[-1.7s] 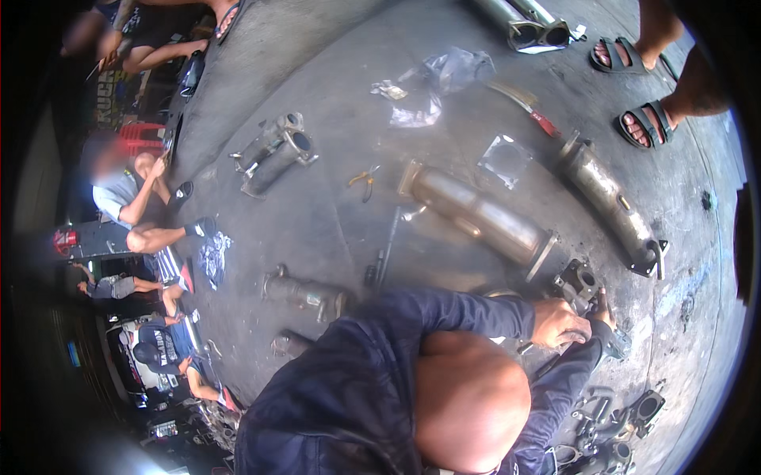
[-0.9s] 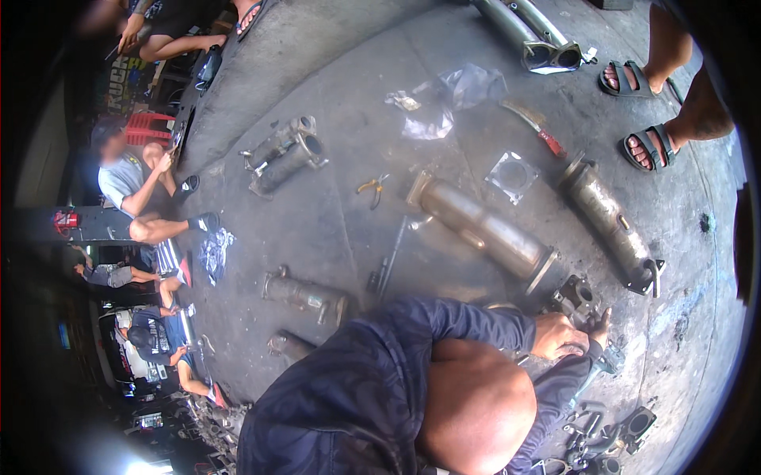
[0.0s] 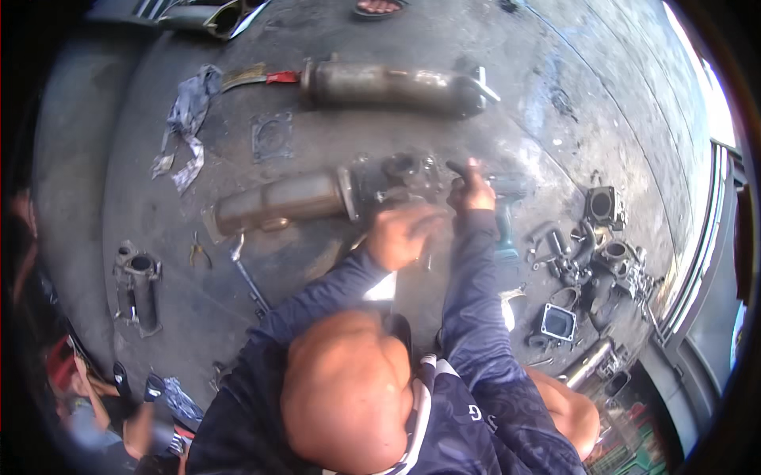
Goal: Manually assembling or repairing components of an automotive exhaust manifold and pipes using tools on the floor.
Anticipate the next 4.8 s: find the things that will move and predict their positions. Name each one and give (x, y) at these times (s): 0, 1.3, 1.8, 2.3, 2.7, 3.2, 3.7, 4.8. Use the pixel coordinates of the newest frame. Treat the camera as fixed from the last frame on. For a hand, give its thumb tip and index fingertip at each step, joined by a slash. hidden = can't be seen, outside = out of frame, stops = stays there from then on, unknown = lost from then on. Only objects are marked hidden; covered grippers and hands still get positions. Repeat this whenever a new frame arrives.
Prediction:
left hand: (432, 219)/(439, 213) (436, 221)/(441, 214) (447, 229)/(452, 220) stops
right hand: (471, 158)/(448, 166) (431, 160)/(434, 171) (432, 159)/(450, 176) (436, 182)/(429, 161) (436, 167)/(449, 179) (443, 160)/(450, 183) (439, 158)/(441, 174) (449, 160)/(445, 172)

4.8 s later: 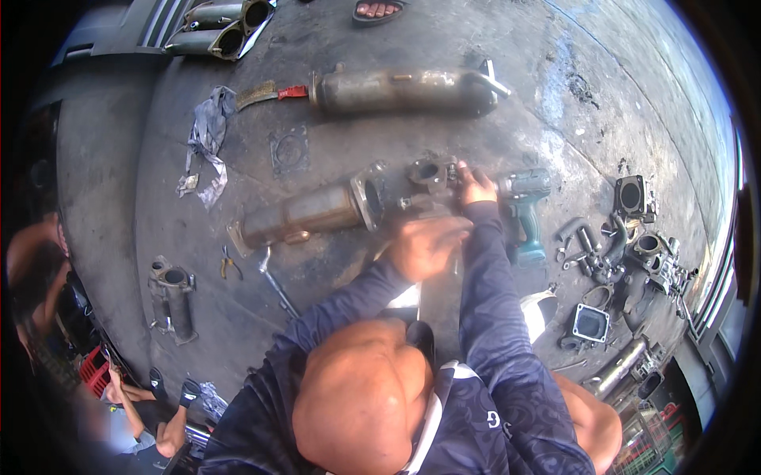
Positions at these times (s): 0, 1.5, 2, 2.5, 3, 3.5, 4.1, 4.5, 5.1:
cast metal valve housing: (430, 186) (431, 186) (428, 181) (431, 160) (443, 174) (448, 177) (440, 172) stops
left hand: (462, 234)/(466, 224) (456, 235)/(461, 226) (425, 162)/(426, 157) (437, 135)/(413, 128) (455, 139)/(442, 133) (452, 137)/(441, 131) (440, 149)/(431, 143) (442, 150)/(433, 144) (439, 144)/(431, 138)
right hand: (461, 159)/(459, 172) (446, 169)/(454, 169) (452, 156)/(440, 147) (439, 133)/(431, 126) (452, 145)/(445, 136) (455, 149)/(457, 141) (456, 161)/(451, 138) (454, 157)/(450, 136) (457, 162)/(454, 137)

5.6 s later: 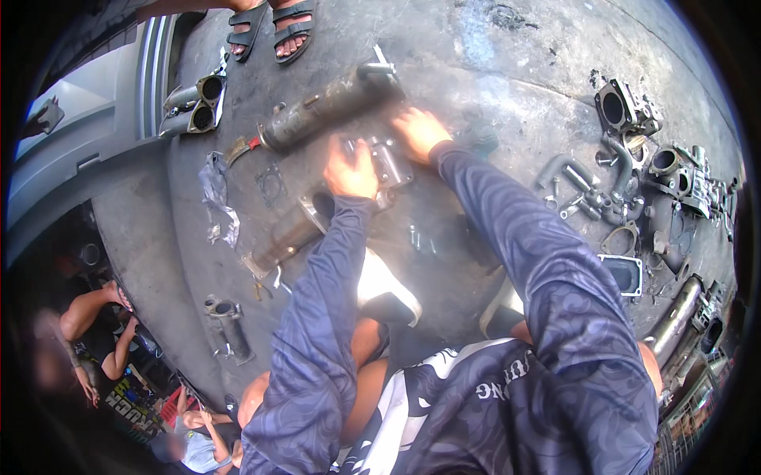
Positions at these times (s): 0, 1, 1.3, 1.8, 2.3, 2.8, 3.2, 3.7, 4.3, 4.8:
cast metal valve housing: (385, 164) (382, 164) (382, 163) (382, 164) (382, 162) (382, 164) (383, 163) (386, 163) (402, 140) (395, 140)
left hand: (356, 143)/(349, 141) (350, 145)/(345, 144) (350, 145)/(345, 144) (351, 145)/(347, 144) (357, 142)/(348, 141) (359, 143)/(349, 140) (351, 144)/(346, 142) (357, 143)/(351, 142) (392, 127)/(378, 124) (400, 118)/(380, 111)
right hand: (399, 149)/(392, 125) (401, 155)/(382, 124) (398, 153)/(379, 120) (397, 150)/(382, 119) (396, 147)/(389, 128) (394, 149)/(388, 130) (396, 148)/(390, 130) (400, 151)/(392, 129) (436, 132)/(425, 107) (429, 120)/(422, 96)

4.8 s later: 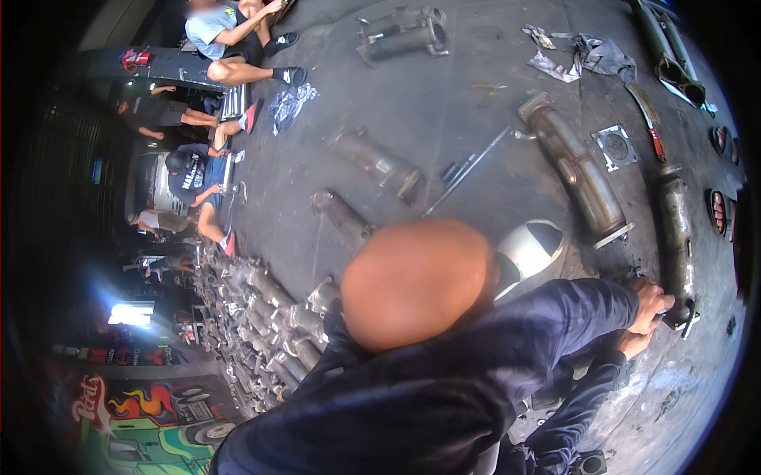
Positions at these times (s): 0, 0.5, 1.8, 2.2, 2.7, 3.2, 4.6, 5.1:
cast metal valve housing: (630, 291) (631, 288) (636, 313) (631, 303) (630, 301) (630, 301) (628, 304) (625, 317)
small steel bolt: hidden hidden hidden hidden hidden hidden (563, 230) (552, 216)
left hand: (652, 322)/(661, 307) (650, 323)/(659, 307) (652, 312)/(655, 299) (652, 306)/(655, 291) (651, 302)/(653, 289) (652, 303)/(654, 292) (567, 249)/(572, 251) (562, 230)/(562, 232)
right hand: (631, 318)/(649, 316) (642, 319)/(653, 317) (632, 309)/(641, 303) (624, 307)/(640, 299) (630, 303)/(640, 299) (627, 310)/(638, 299) (627, 285)/(639, 316) (624, 337)/(633, 325)

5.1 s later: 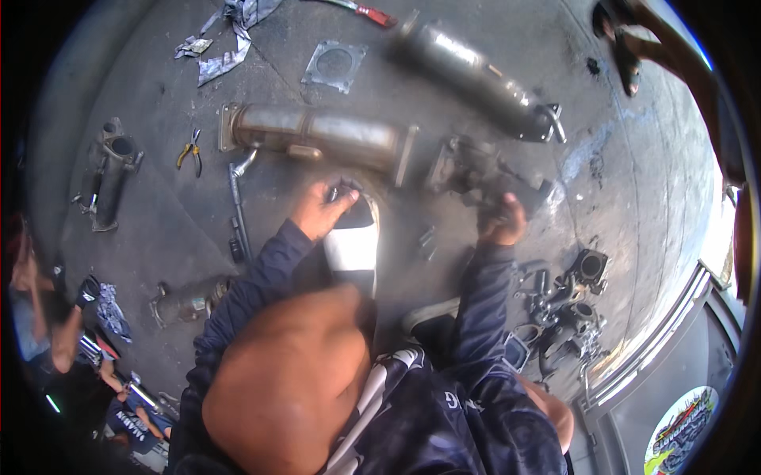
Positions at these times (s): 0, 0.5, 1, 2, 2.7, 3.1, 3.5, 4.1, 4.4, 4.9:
cast metal valve housing: (487, 178) (447, 175) (440, 170) (447, 170) (459, 170) (445, 185) (441, 182) (439, 170) stops
small steel bolt: (334, 194) (344, 192) (349, 174) (391, 152) (398, 150) (383, 188) (371, 183) (369, 164) (369, 145) (369, 147)
left hand: (355, 194)/(357, 193) (368, 197)/(369, 193) (376, 174)/(375, 151) (417, 152)/(404, 128) (421, 152)/(410, 128) (412, 186)/(401, 161) (398, 174)/(393, 157) (395, 154)/(390, 143) (391, 139)/(389, 134) (394, 140)/(389, 129)
right hand: (505, 195)/(501, 173) (491, 192)/(473, 157) (476, 184)/(473, 155) (482, 187)/(474, 156) (488, 186)/(481, 154) (482, 195)/(471, 158) (480, 196)/(465, 159) (476, 191)/(460, 153) (466, 180)/(450, 151) (473, 183)/(458, 155)

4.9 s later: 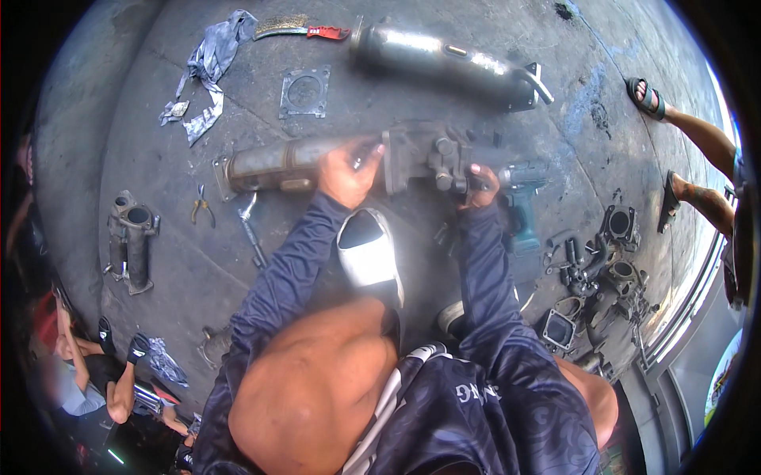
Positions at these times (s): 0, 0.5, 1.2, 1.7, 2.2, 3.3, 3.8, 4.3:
cast metal valve housing: (433, 160) (470, 159) (502, 199) (439, 174) (478, 165) (440, 163) (451, 159) (458, 152)
small steel bolt: (358, 163) (397, 145) hidden hidden hidden (354, 144) (353, 141) (391, 131)
left hand: (379, 149)/(373, 139) (426, 216)/(438, 124) (445, 250)/(485, 163) (411, 212)/(397, 139) (375, 153)/(343, 108) (390, 196)/(389, 124) (361, 151)/(362, 125) (386, 137)/(385, 122)
right hand: (474, 169)/(452, 145) (530, 164)/(493, 137) (550, 184)/(511, 139) (511, 179)/(492, 134) (517, 164)/(503, 141) (468, 150)/(462, 137) (482, 150)/(469, 134) (493, 145)/(469, 128)

